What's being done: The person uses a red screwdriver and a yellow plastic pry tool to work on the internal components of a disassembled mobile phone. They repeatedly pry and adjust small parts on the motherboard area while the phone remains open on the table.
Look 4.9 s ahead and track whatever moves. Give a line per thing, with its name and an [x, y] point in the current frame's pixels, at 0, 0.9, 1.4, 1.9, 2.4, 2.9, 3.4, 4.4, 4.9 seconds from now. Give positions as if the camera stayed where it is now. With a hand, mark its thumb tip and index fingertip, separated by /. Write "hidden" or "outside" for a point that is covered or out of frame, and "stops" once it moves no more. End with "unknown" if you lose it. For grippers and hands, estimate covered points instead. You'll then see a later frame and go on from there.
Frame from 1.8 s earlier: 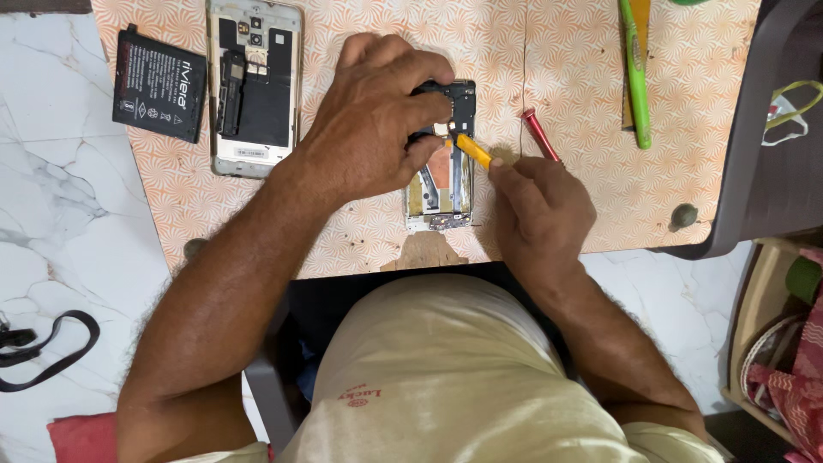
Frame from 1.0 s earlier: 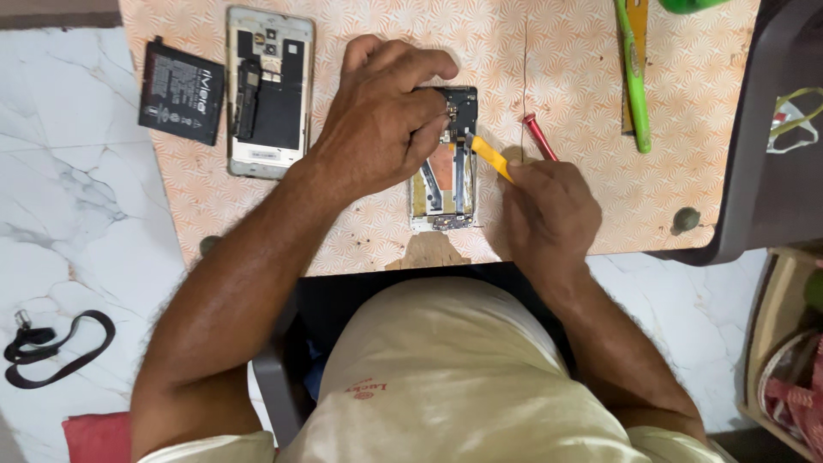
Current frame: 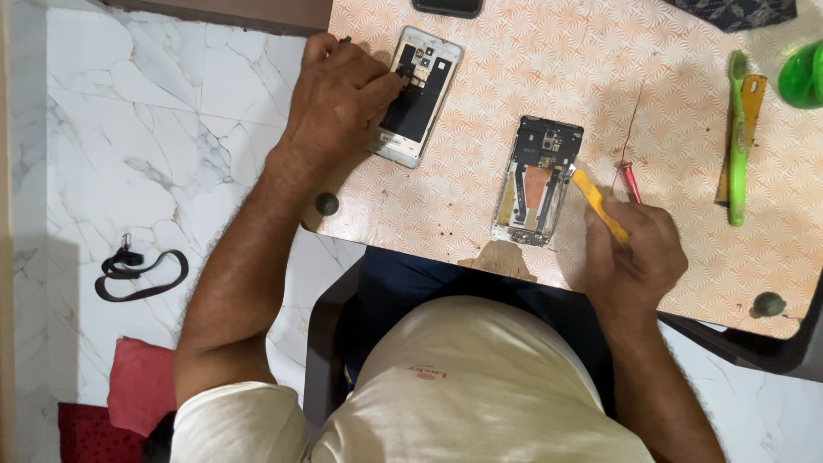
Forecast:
yellow plastic pry tool: [601, 207] [619, 185] [697, 141] [710, 212] stops
red screwdriver: [631, 184] [631, 184] [631, 184] [629, 178] [619, 114] [611, 118] [604, 119] [583, 123] [571, 129]
small metallic phone module: [404, 80] [382, 102] stops
left hand: [385, 92]/[394, 89] [515, 163]/[530, 124] [498, 158]/[527, 119] [505, 171]/[531, 106] [500, 174]/[531, 108] [505, 168]/[533, 107] [503, 169]/[532, 106] [506, 167]/[536, 105] [509, 168]/[537, 111]
right hand: [593, 211]/[609, 207] [618, 213]/[635, 198] [678, 192]/[686, 175] [639, 195]/[642, 151] [610, 124]/[677, 79] [603, 131]/[652, 107] [603, 130]/[643, 104] [581, 124]/[594, 111] [566, 130]/[589, 115]

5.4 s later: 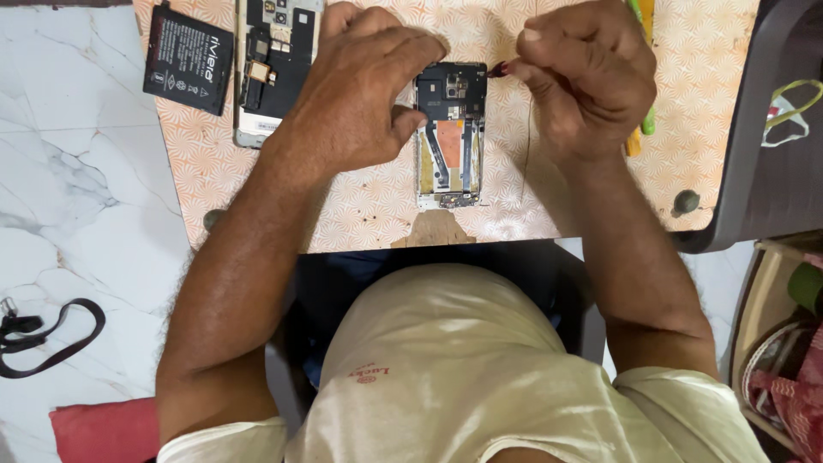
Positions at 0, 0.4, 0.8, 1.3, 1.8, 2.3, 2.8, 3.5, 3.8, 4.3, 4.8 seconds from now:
right hand: [502, 61]/[522, 39] [518, 44]/[532, 21] [501, 63]/[520, 43] [512, 57]/[525, 29] [511, 62]/[527, 34] [509, 60]/[523, 41] [505, 67]/[520, 43] [503, 70]/[529, 43] [515, 61]/[529, 34] [515, 58]/[532, 28] [520, 55]/[534, 32]

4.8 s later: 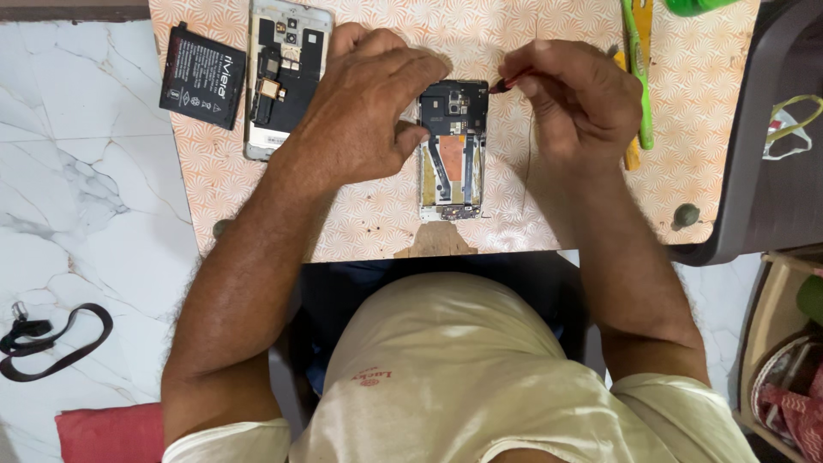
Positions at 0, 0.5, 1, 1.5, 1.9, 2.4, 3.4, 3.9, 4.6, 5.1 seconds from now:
red screwdriver: [514, 80] [527, 76] [482, 78] [481, 99] [478, 101] [472, 106] [417, 131] [432, 129] stops
left hand: [428, 138]/[448, 68] [430, 137]/[446, 76] [431, 135]/[439, 48] [414, 130]/[433, 40] [415, 143]/[433, 47] [418, 143]/[435, 50] [426, 157]/[435, 54] stops
right hand: [520, 75]/[533, 54] [540, 73]/[562, 44] [484, 78]/[513, 54] [490, 89]/[523, 73] [483, 96]/[516, 77] [478, 101]/[506, 79] [433, 139]/[420, 126] [437, 137]/[425, 126] [440, 143]/[432, 134] [437, 135]/[426, 125]

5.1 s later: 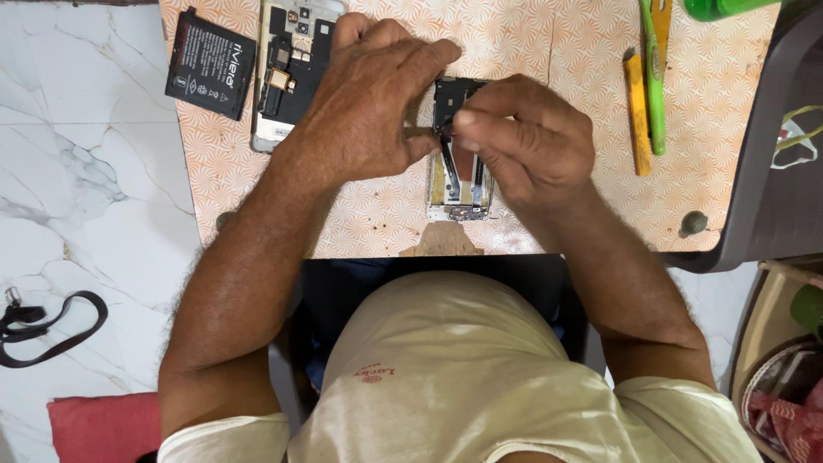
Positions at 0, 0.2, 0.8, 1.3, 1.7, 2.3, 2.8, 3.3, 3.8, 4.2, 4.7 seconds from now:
red screwdriver: [449, 129] [450, 128] [454, 127] [452, 126] [457, 126] [456, 121] [458, 124] [456, 123] [461, 127] [467, 121] [480, 116]
left hand: [437, 149]/[456, 49] [435, 149]/[455, 51] [439, 150]/[455, 49] [438, 150]/[454, 49] [435, 152]/[453, 52] [434, 151]/[452, 51] [434, 152]/[451, 51] [439, 150]/[456, 51] [440, 150]/[457, 47] [436, 149]/[457, 55] [431, 150]/[451, 65]
right hand: [456, 131]/[448, 121] [454, 138]/[452, 125] [462, 133]/[452, 120] [464, 137]/[458, 124] [473, 128]/[463, 113] [467, 131]/[459, 115] [471, 127]/[461, 112] [465, 133]/[455, 118] [468, 137]/[464, 118] [476, 119]/[472, 100] [486, 114]/[492, 92]

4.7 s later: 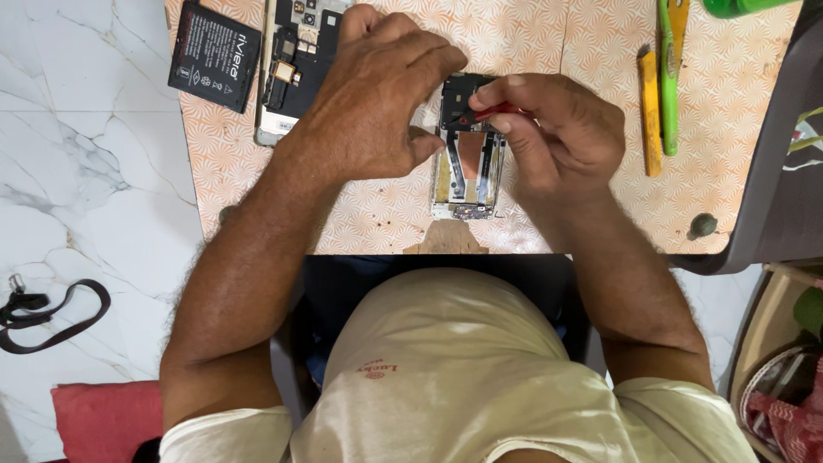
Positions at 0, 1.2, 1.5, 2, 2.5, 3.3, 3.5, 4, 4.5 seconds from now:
red screwdriver: [490, 113] [523, 112] [502, 126] [492, 129] [498, 121] [502, 121] [502, 126] [491, 137] [494, 127]
black phone motherboard: [465, 100] [465, 100] [465, 100] [465, 100] [465, 100] [465, 100] [467, 107] [447, 113] [445, 111]
right hand: [496, 111]/[504, 88] [526, 110]/[559, 86] [498, 128]/[517, 110] [490, 133]/[495, 118] [508, 119]/[513, 103] [513, 122]/[520, 104] [507, 123]/[520, 108] [485, 154]/[500, 130] [501, 132]/[513, 111]

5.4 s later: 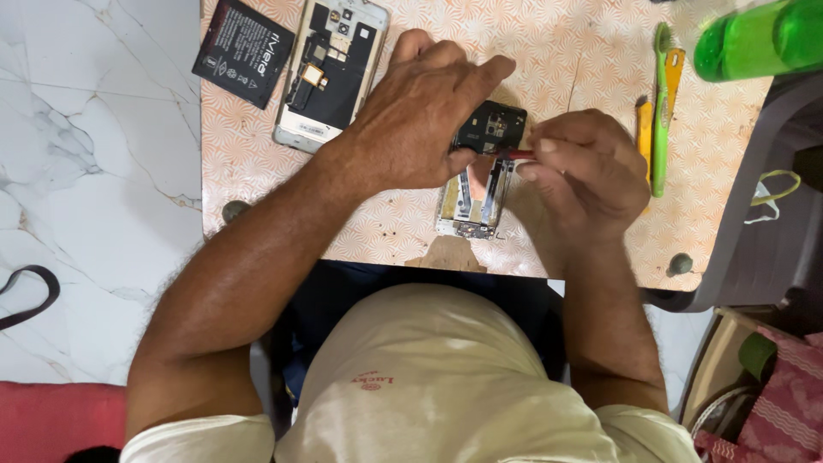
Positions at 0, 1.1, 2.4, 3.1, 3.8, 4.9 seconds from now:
red screwdriver: [517, 154] [536, 157] [556, 132] [529, 138] [541, 169] [535, 179]
left hand: [468, 156]/[507, 58] [467, 158]/[509, 69] [476, 161]/[516, 74] [473, 164]/[516, 77] [465, 168]/[505, 87] [479, 168]/[506, 95]
right hand: [517, 170]/[537, 150] [526, 159]/[551, 137] [499, 167]/[529, 96] [486, 173]/[509, 98] [492, 183]/[529, 127] [492, 185]/[525, 130]

